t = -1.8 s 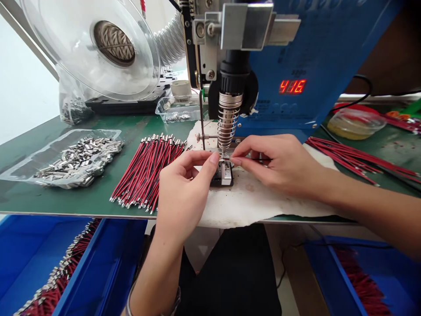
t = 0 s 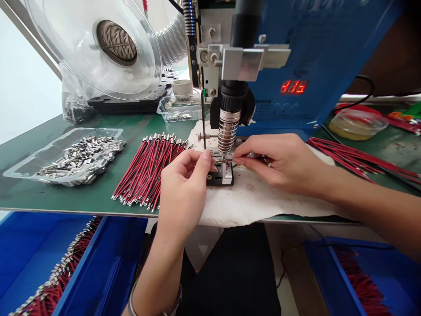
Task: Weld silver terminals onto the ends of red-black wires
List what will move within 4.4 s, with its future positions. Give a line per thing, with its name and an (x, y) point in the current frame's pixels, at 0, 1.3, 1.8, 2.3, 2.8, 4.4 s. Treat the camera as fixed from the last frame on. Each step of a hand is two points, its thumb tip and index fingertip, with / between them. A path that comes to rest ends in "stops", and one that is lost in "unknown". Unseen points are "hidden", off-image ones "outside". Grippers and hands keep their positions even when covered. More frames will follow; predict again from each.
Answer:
red-black wire with silver terminal: (234, 160) (235, 159) (240, 156) (242, 181) (152, 160) hidden
left hand: (210, 151)/(213, 167) (211, 149)/(211, 176) (201, 151)/(214, 165) (260, 190)/(268, 206) (161, 150)/(152, 168) (124, 143)/(113, 133)
right hand: (240, 159)/(234, 163) (240, 160)/(235, 165) (245, 158)/(247, 165) (248, 181)/(252, 189) (246, 174)/(243, 179) (241, 192)/(267, 193)

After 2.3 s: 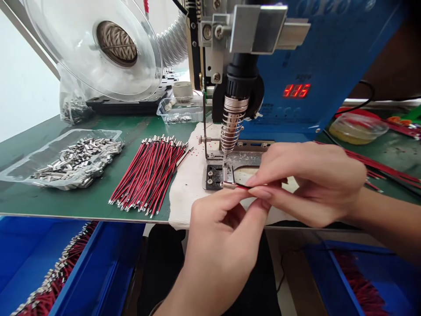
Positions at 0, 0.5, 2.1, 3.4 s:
red-black wire with silver terminal: (246, 187) (151, 164) hidden hidden
bunch of red-black wires with silver terminals: (148, 175) (148, 175) (148, 175) (151, 166)
left hand: (264, 197)/(272, 214) (161, 154)/(152, 172) (123, 146)/(111, 134) (151, 182)/(125, 189)
right hand: (252, 188)/(256, 197) (250, 180)/(247, 185) (244, 198)/(271, 199) (248, 205)/(276, 207)

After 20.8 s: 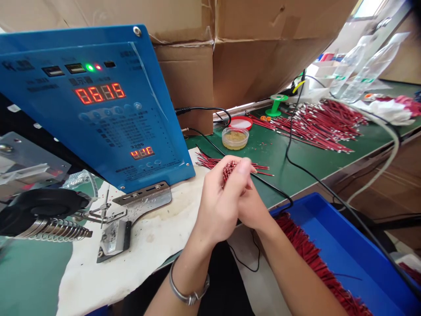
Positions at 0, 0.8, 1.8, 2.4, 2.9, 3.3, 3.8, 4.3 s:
bundle of red-black wires with bare ends: (230, 172) (234, 177) (234, 176) (234, 177) (234, 177) (234, 176) (234, 176) (235, 180)
left hand: (251, 159)/(259, 177) (218, 159)/(251, 163) (243, 192)/(245, 176) (241, 189)/(245, 179) (243, 190)/(241, 177) (244, 190)/(244, 178) (246, 190)/(238, 180) (249, 196)/(247, 176)

